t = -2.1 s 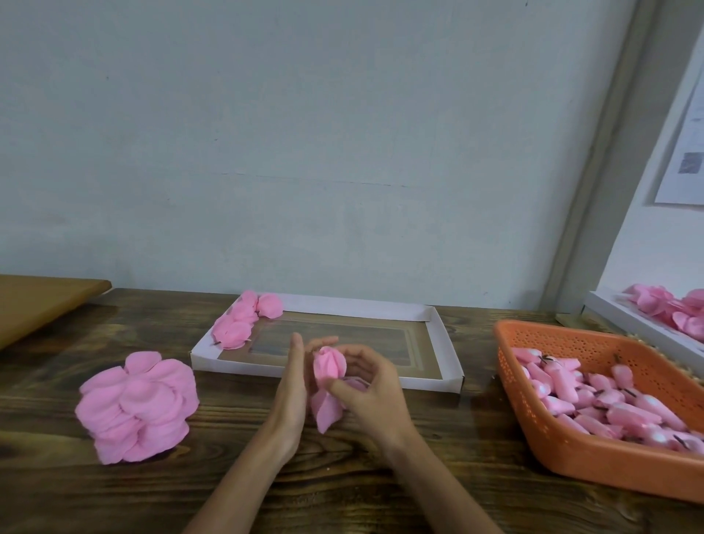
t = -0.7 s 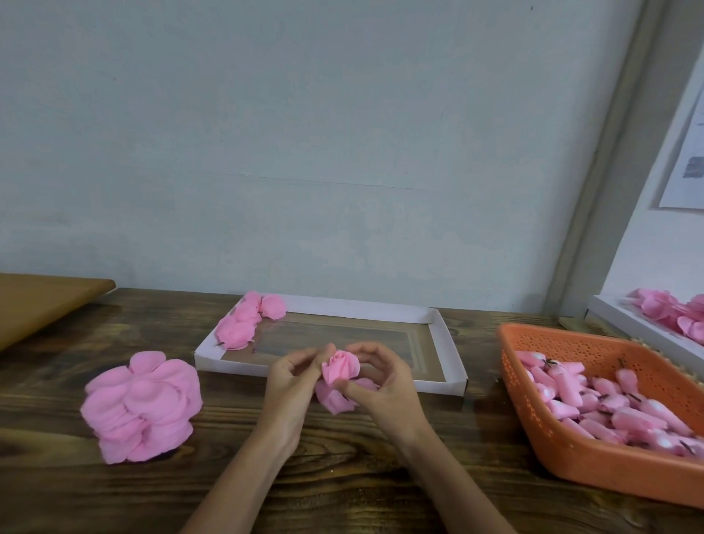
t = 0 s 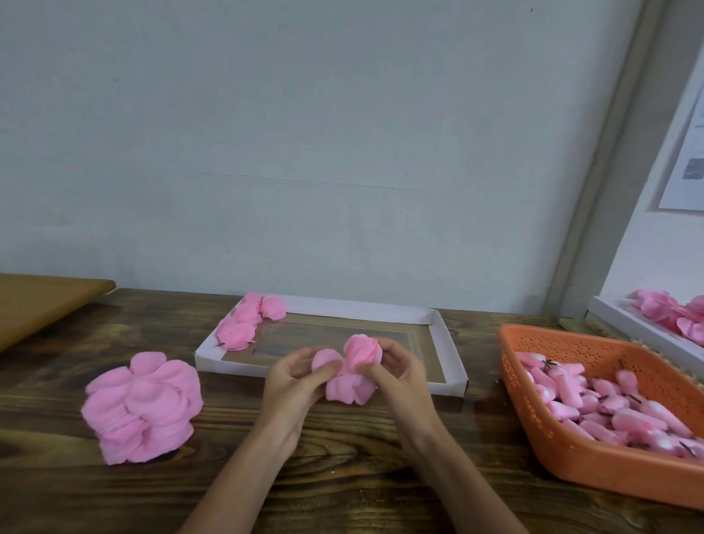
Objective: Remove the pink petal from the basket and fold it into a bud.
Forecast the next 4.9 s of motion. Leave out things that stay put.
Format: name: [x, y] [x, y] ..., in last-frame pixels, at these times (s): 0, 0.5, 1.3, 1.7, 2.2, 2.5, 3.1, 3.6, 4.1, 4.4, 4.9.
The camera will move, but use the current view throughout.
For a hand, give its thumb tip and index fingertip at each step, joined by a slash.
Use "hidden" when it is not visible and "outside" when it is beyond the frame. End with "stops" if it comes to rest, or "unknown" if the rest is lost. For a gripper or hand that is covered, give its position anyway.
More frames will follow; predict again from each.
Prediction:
pink fabric rose bud: [354, 364] [342, 375] [360, 357] [345, 364] [334, 372] [324, 379] [317, 379] [303, 373] [308, 371] [313, 368] [314, 371]
left hand: [340, 368]/[331, 353] [332, 355]/[335, 353] [339, 370]/[335, 357] [330, 362]/[323, 349] [313, 338]/[329, 339] [289, 328]/[332, 331] [315, 341]/[327, 355] [294, 332]/[309, 347] [309, 332]/[317, 349] stops
right hand: [357, 365]/[356, 346] [333, 381]/[335, 362] [362, 356]/[361, 336] [346, 370]/[343, 344] [335, 375]/[330, 352] [325, 383]/[334, 362] [310, 389]/[340, 361] [309, 408]/[321, 404] [314, 380]/[320, 377] [328, 370]/[334, 371] [320, 382]/[328, 372]

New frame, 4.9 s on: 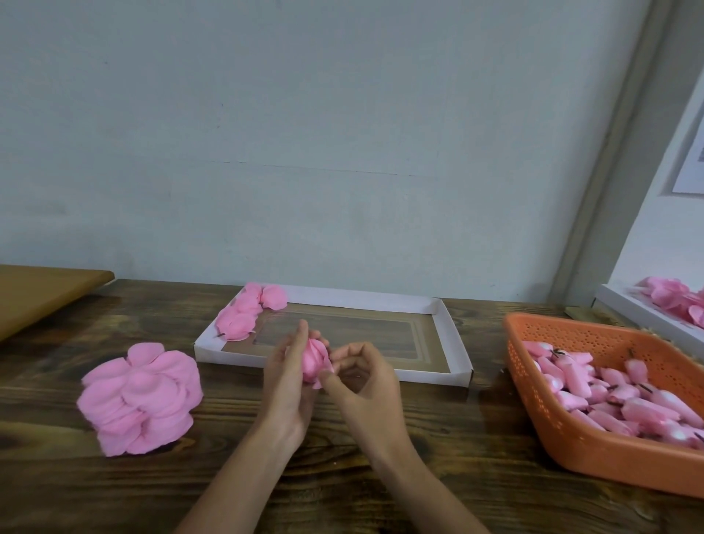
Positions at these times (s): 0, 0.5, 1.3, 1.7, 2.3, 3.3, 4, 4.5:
pink fabric rose bud: [316, 361] [312, 361] [326, 360] [343, 369] [349, 364] [338, 373] [325, 365] [314, 353]
left hand: [309, 322]/[321, 339] [304, 320]/[326, 340] [321, 327]/[351, 340] [341, 339]/[356, 331] [368, 409]/[350, 342] [370, 403]/[356, 372] [373, 373]/[353, 376] [357, 350]/[343, 354]
right hand: [321, 373]/[329, 362] [321, 372]/[320, 363] [322, 379]/[326, 334] [327, 384]/[329, 346] [334, 382]/[342, 340] [343, 378]/[343, 353] [355, 353]/[353, 340] [317, 374]/[317, 349]

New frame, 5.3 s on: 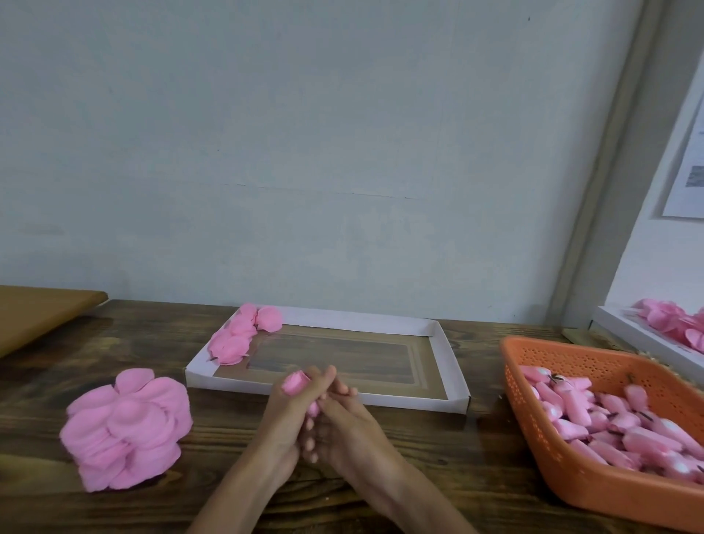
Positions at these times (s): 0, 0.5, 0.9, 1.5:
pink fabric rose bud: [298, 385] [300, 386] [297, 385] [321, 369]
left hand: [339, 363]/[343, 394] [338, 365]/[340, 400] [331, 359]/[335, 393] [293, 345]/[332, 349]
right hand: [312, 391]/[303, 413] [314, 391]/[297, 413] [311, 393]/[296, 409] [327, 375]/[318, 374]

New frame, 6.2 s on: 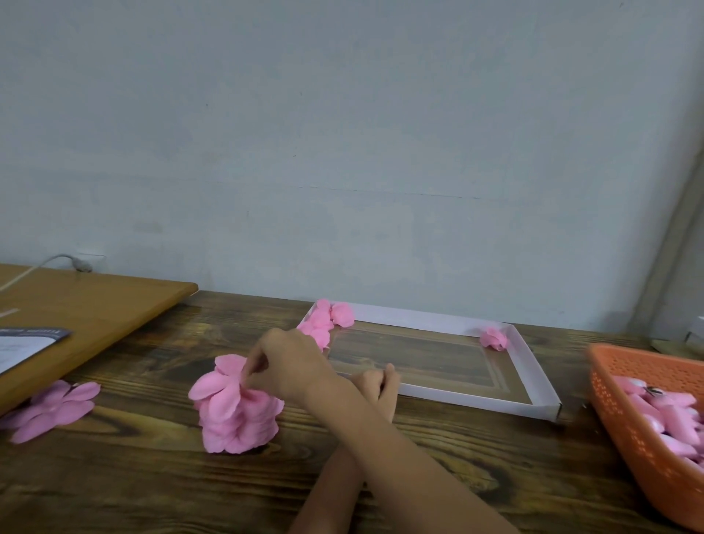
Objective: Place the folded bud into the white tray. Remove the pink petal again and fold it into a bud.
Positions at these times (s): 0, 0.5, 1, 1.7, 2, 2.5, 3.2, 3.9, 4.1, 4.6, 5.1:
pink five-lobed fabric petal: [233, 388] [234, 381] [402, 385] [416, 399] [418, 405] [415, 392] [401, 375] [412, 385] [414, 382] [411, 391] [410, 387]
right hand: [256, 371]/[250, 376] [252, 369]/[245, 372] [418, 385]/[411, 366] [617, 312]/[614, 313] [650, 405]/[656, 401] [689, 345]/[700, 347] [421, 375]/[428, 363] [430, 387]/[423, 369] [430, 386]/[426, 368] [424, 388]/[426, 369] [426, 386]/[436, 373]

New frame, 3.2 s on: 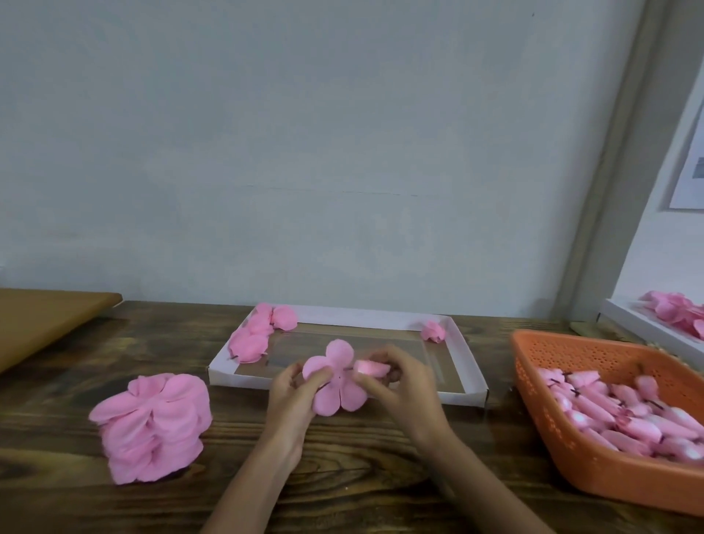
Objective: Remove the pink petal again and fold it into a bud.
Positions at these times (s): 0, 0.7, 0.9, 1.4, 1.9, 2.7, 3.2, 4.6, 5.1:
pink five-lobed fabric petal: [337, 377] [348, 386] [349, 383] [346, 393] [345, 388] [350, 392] [352, 395] [352, 400] [365, 388]
left hand: [328, 371]/[326, 365] [344, 376]/[338, 373] [343, 375]/[339, 373] [347, 377]/[339, 374] [343, 376]/[338, 371] [355, 379]/[351, 362] [354, 374]/[363, 372] [350, 368]/[355, 366] [352, 375]/[353, 357]
right hand: [354, 376]/[362, 363] [365, 387]/[358, 369] [365, 386]/[361, 367] [358, 389]/[359, 369] [360, 387]/[369, 372] [356, 387]/[361, 359] [355, 382]/[368, 361] [352, 385]/[359, 375] [366, 374]/[373, 353]

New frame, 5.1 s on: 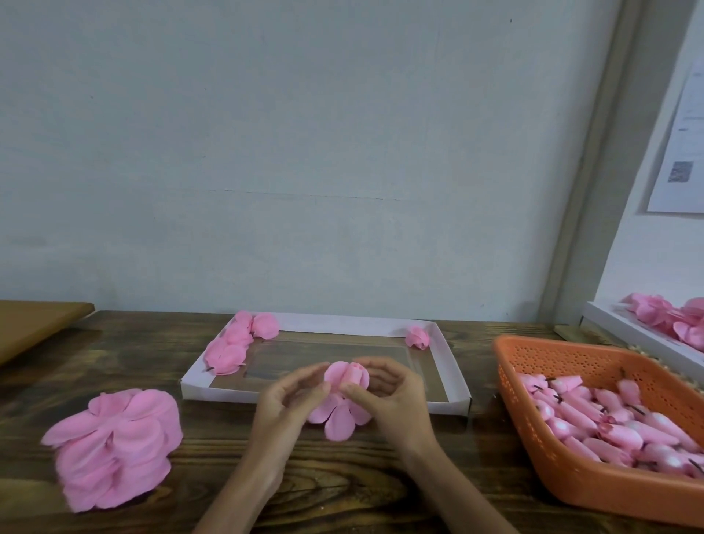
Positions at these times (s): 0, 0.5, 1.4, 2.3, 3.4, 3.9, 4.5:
pink five-lobed fabric petal: [341, 400] [330, 409] [332, 426] [298, 432] [291, 429] [296, 415] [302, 417]
pink foam bud core: [353, 375] [346, 389] [338, 397] [284, 410] [287, 410] [290, 400] [300, 400]
left hand: [329, 386]/[331, 367] [329, 393]/[323, 382] [293, 363]/[315, 366] [274, 371]/[311, 383] [266, 362]/[298, 383] [263, 358]/[297, 394] [288, 361]/[312, 398]
right hand: [341, 386]/[350, 363] [333, 396]/[338, 378] [320, 412]/[332, 396] [303, 487]/[295, 428] [299, 450]/[293, 440] [294, 422]/[304, 420] [297, 423]/[307, 410]

